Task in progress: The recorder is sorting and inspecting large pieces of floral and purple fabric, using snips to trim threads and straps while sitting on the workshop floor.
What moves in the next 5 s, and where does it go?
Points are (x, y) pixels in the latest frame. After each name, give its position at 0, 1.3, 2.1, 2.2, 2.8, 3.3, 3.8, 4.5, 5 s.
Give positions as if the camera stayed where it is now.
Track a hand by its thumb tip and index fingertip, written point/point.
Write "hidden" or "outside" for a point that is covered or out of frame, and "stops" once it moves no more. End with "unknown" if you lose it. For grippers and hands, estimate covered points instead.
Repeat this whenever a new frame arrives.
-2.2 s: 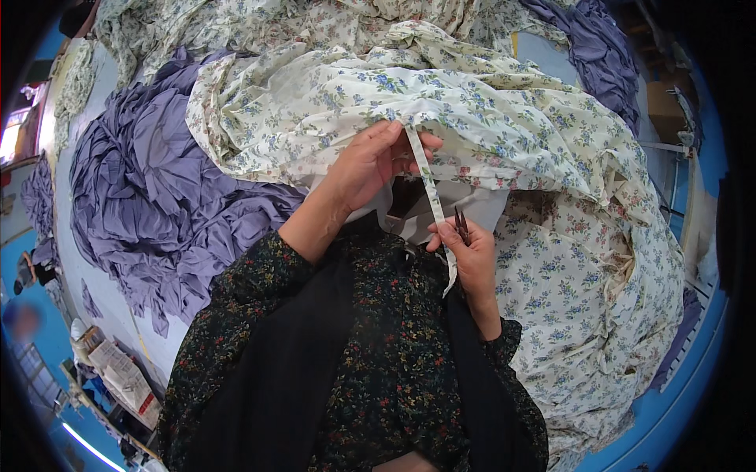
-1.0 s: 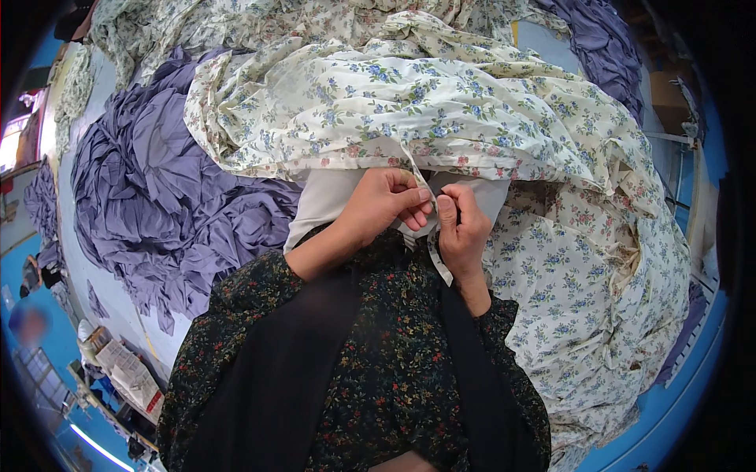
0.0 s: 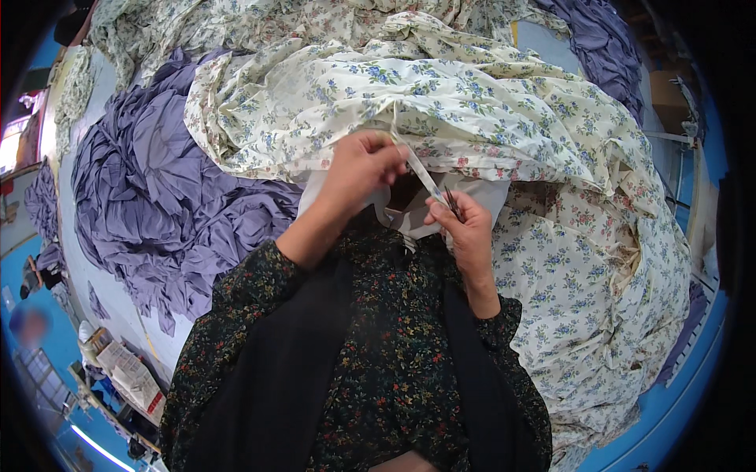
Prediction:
black thread snips: (454, 205) (465, 222) (451, 221) (450, 221) (440, 220) (462, 216) (456, 210) (435, 204) (423, 185)
left hand: (409, 155)/(405, 163) (440, 199)/(439, 212) (425, 200)/(425, 209) (424, 200)/(423, 209) (419, 201)/(426, 203) (414, 183)/(414, 191) (411, 184)/(408, 196) (396, 174)/(402, 192) (392, 176)/(402, 188)
right hand: (438, 203)/(435, 199) (453, 214)/(458, 209) (486, 191)/(482, 195) (477, 198)/(474, 201) (444, 214)/(445, 217) (446, 215)/(439, 215) (450, 209)/(442, 211) (422, 203)/(419, 206) (424, 184)/(432, 181)

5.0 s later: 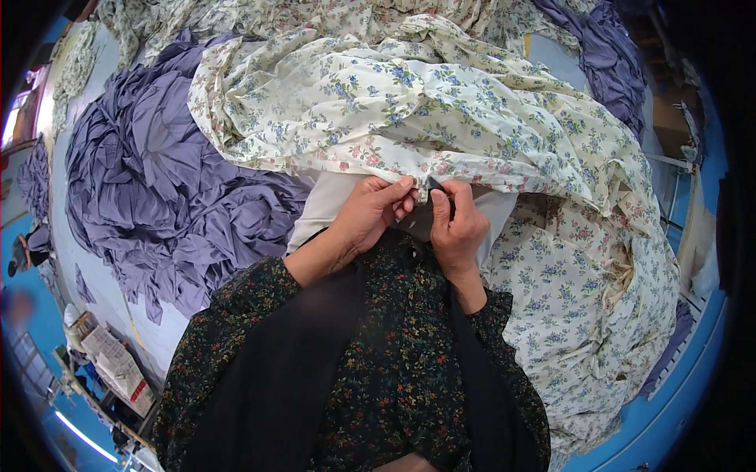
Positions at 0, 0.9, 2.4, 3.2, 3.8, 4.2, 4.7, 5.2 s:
black thread snips: (437, 191) (447, 221) hidden hidden (461, 229) (478, 217) (484, 203) (441, 211)
left hand: (407, 179)/(416, 192) (409, 182)/(416, 196) (429, 207)/(429, 213) (432, 207)/(431, 211) (431, 208)/(436, 205) (433, 208)/(442, 207) (432, 207)/(430, 212) (430, 202)/(431, 208)
right hand: (438, 190)/(446, 187) (427, 216)/(428, 213) (461, 218)/(460, 211) (466, 217)/(461, 214) (448, 224)/(455, 212) (465, 230)/(459, 220) (470, 203)/(463, 200) (445, 215)/(450, 210)

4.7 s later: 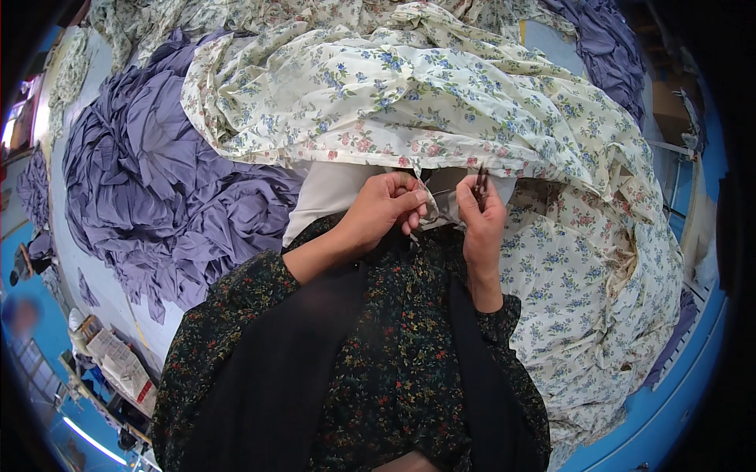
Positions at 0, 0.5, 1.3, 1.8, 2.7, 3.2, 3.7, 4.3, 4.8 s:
black thread snips: (480, 189) (436, 198) (460, 199) (465, 202) (443, 198) (443, 200) (461, 192) stops
left hand: (426, 195)/(425, 200) (424, 189)/(425, 196) (405, 150)/(403, 152) (440, 196)/(431, 210) (430, 192)/(424, 206) (430, 194)/(424, 207) (437, 201)/(437, 199) (428, 192)/(425, 196) (428, 197)/(426, 195)
right hand: (465, 189)/(458, 187) (440, 202)/(446, 197) (440, 202)/(437, 197) (451, 199)/(449, 195) (449, 198)/(450, 197) (449, 198)/(451, 197) (450, 200)/(451, 193) (460, 196)/(458, 193) (457, 199)/(452, 198)

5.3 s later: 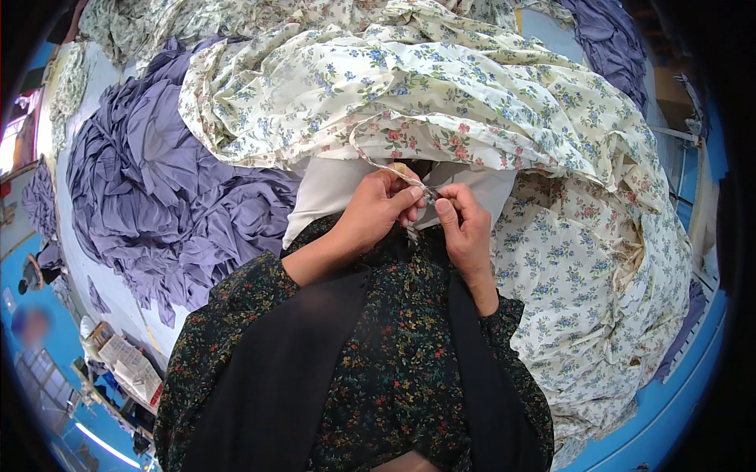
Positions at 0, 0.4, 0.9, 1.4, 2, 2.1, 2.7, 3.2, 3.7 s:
black thread snips: (436, 196) (441, 199) (457, 197) (485, 182) (441, 203) (443, 204) (505, 226) (548, 233) (502, 120)
cream floral fabric with straps: (432, 97) (434, 97) (433, 97) (431, 97) (432, 97) (433, 97) (437, 101) (439, 94) (357, 94)
left hand: (420, 187)/(420, 188) (421, 189)/(421, 191) (428, 196)/(424, 198) (427, 202)/(423, 198) (424, 190)/(420, 191) (425, 191)/(421, 192) (397, 135)/(400, 142) (400, 133)/(399, 148) (246, 148)/(250, 144)
right hand: (441, 199)/(445, 198) (450, 194)/(449, 197) (441, 200)/(439, 203) (475, 189)/(470, 199) (446, 202)/(446, 205) (449, 202)/(447, 207) (488, 233)/(488, 237) (536, 231)/(534, 238) (488, 131)/(486, 90)

